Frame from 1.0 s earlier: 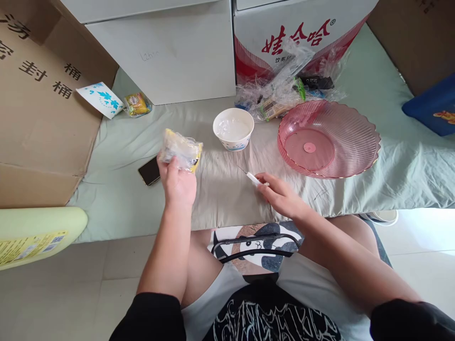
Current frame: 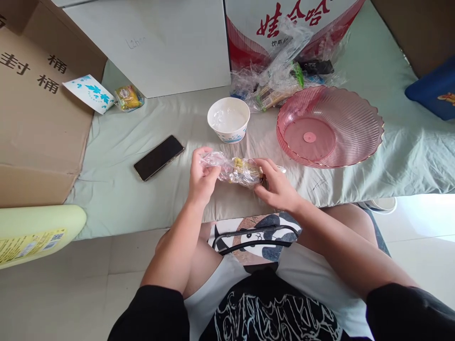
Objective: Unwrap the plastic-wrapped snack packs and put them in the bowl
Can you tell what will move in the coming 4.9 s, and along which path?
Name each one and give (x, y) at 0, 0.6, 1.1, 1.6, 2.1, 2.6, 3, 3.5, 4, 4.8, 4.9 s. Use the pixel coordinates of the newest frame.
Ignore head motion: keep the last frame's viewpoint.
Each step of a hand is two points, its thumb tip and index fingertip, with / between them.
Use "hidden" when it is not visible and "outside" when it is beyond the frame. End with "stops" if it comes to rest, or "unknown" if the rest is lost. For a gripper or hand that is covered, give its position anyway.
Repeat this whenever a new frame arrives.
yellow snack packs: (242, 170) (234, 175) (241, 177) (240, 186) (241, 182) (247, 178) (304, 169) (291, 142) stops
clear plastic wrap: (235, 169) (228, 174) (227, 178) (229, 198) (230, 199) (232, 198) (232, 194) (231, 201) (225, 184) (238, 171) (236, 174)
left hand: (225, 165)/(213, 153) (198, 176)/(196, 165) (198, 179)/(193, 183) (208, 205)/(209, 206) (228, 188)/(229, 183) (226, 168)/(221, 173) (220, 166)/(214, 171) (224, 171)/(218, 174) (192, 165)/(197, 171) (216, 161)/(213, 168) (201, 157)/(199, 165)
right hand: (254, 187)/(246, 164) (276, 179)/(271, 162) (276, 180)/(270, 186) (275, 199)/(259, 194) (252, 206)/(244, 207) (247, 190)/(244, 166) (305, 175)/(303, 160) (291, 131)/(302, 133) (243, 175)/(246, 155) (274, 168)/(289, 143) (275, 168)/(292, 140)

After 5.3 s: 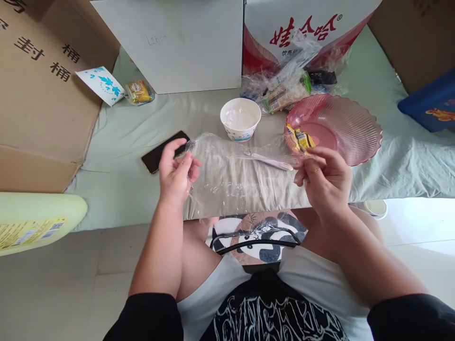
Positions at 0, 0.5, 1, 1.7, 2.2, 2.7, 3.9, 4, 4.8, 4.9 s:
clear plastic wrap: (243, 177) (247, 183) (261, 189) (246, 202) (250, 186) (250, 184) (251, 172) (251, 171) (259, 169) (258, 171)
left hand: (194, 150)/(188, 148) (201, 163)/(197, 159) (207, 147)/(200, 158) (205, 142)/(230, 147) (241, 165)/(242, 163) (227, 152)/(230, 175) (231, 161)/(230, 169) (237, 168)/(233, 167) (257, 166)/(255, 166) (259, 169)/(255, 166)
right hand: (305, 159)/(304, 153) (300, 162)/(299, 161) (322, 172)/(302, 159) (246, 187)/(254, 188) (270, 174)/(268, 172) (268, 167)/(269, 152) (276, 163)/(272, 171) (268, 167)/(271, 166) (261, 169)/(274, 155) (261, 169)/(269, 156)

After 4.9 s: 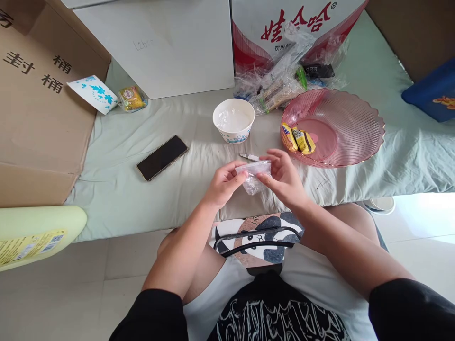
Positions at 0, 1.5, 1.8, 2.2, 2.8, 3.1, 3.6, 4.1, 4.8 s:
white utility knife: (255, 158) (255, 158) (255, 158) (255, 158) (255, 158) (255, 158) (255, 158) (265, 161) (252, 164)
green-edged snack packs: (282, 91) (282, 91) (273, 91) (287, 131) (255, 156) (248, 160) (250, 170) (221, 155) (239, 157)
clear plastic wrap: (279, 89) (279, 89) (270, 90) (281, 121) (257, 157) (250, 159) (250, 167) (223, 154) (240, 156)
left hand: (254, 174)/(251, 169) (236, 165)/(235, 167) (238, 164)/(237, 165) (242, 168)/(242, 155) (256, 173)/(254, 151) (250, 164)/(252, 158) (254, 170)/(243, 151) (227, 154)/(210, 144) (243, 162)/(225, 147)
right hand: (256, 173)/(266, 158) (290, 89)/(296, 89) (277, 91)/(284, 77) (289, 143)/(297, 128) (256, 170)/(269, 164) (254, 175)/(263, 164) (256, 172)/(259, 172) (271, 169)/(263, 162) (257, 176)/(252, 170)

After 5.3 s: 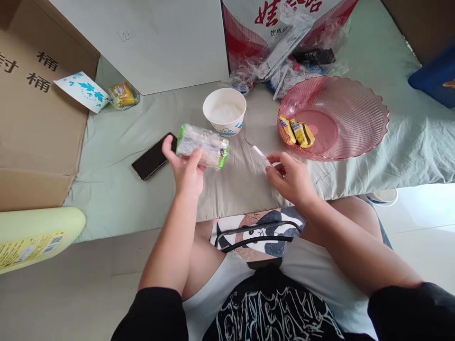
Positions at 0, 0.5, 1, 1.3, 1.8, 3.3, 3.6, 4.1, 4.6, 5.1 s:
green-edged snack packs: (203, 148) (242, 168) (237, 171) (236, 170) (237, 171) hidden (353, 106) (318, 130) stops
clear plastic wrap: (203, 147) (242, 166) (229, 170) (235, 171) (234, 188) (241, 183) (240, 182) (234, 186) (212, 207) (229, 181)
left hand: (202, 146)/(183, 136) (235, 167)/(222, 148) (188, 160)/(189, 156) (213, 173)/(213, 167) (218, 207)/(216, 212) (209, 153)/(210, 161) (212, 153)/(212, 161) (215, 155)/(210, 164) (164, 161)/(195, 175) (208, 167)/(195, 153)
right hand: (267, 169)/(264, 163) (264, 174)/(256, 155) (283, 171)/(272, 171) (264, 179)/(259, 175) (264, 193)/(264, 195) unknown

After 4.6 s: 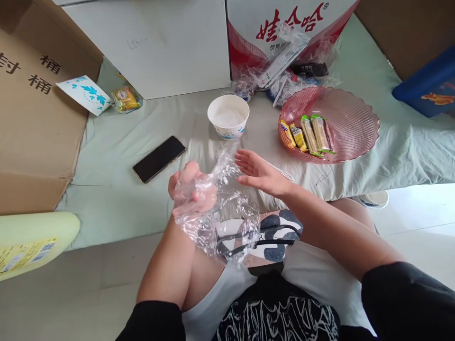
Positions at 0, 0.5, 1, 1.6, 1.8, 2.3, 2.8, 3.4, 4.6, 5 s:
clear plastic wrap: (217, 208) (234, 183) (238, 179) (237, 177) (242, 181) (246, 177) (242, 196) (254, 188) (243, 185) (240, 173)
left hand: (170, 162)/(199, 177) (213, 169)/(200, 155) (211, 163)/(198, 159) (192, 158)/(170, 166) (200, 157)/(182, 164) (177, 148)/(182, 158) (201, 169)/(201, 155) (203, 149)/(212, 141) (216, 162)/(226, 168) (231, 170)/(228, 154)
right hand: (234, 183)/(231, 159) (264, 158)/(273, 159) (269, 162)/(274, 154) (283, 161)/(288, 153) (290, 155)/(295, 157) (310, 151)/(296, 162) (299, 162)/(273, 172) (244, 194)/(253, 192) (270, 161)/(274, 158) (259, 168)/(264, 147)

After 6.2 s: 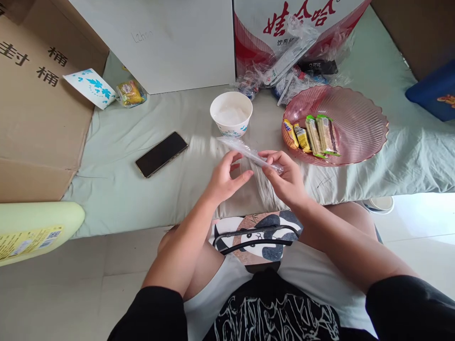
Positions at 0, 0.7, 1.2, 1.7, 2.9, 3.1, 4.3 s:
yellow snack packs: (296, 135) (296, 135) (296, 135) (296, 135) (297, 121) (297, 122) (254, 126)
green-edged snack packs: (322, 135) (322, 135) (322, 135) (322, 135) (314, 119) (320, 121) (265, 135)
clear plastic wrap: (250, 155) (256, 164) (233, 111) hidden hidden hidden hidden
left hand: (252, 170)/(244, 159) (256, 171)/(247, 169) (221, 119)/(222, 114) (250, 102)/(241, 101) (296, 135)/(290, 121) (283, 130)/(275, 114) (219, 150)/(225, 162)
right hand: (261, 166)/(267, 168) (259, 165)/(264, 155) (270, 160)/(267, 156) (276, 155)/(270, 155) (283, 146)/(292, 113) (291, 140)/(301, 113) (251, 71)/(253, 78)

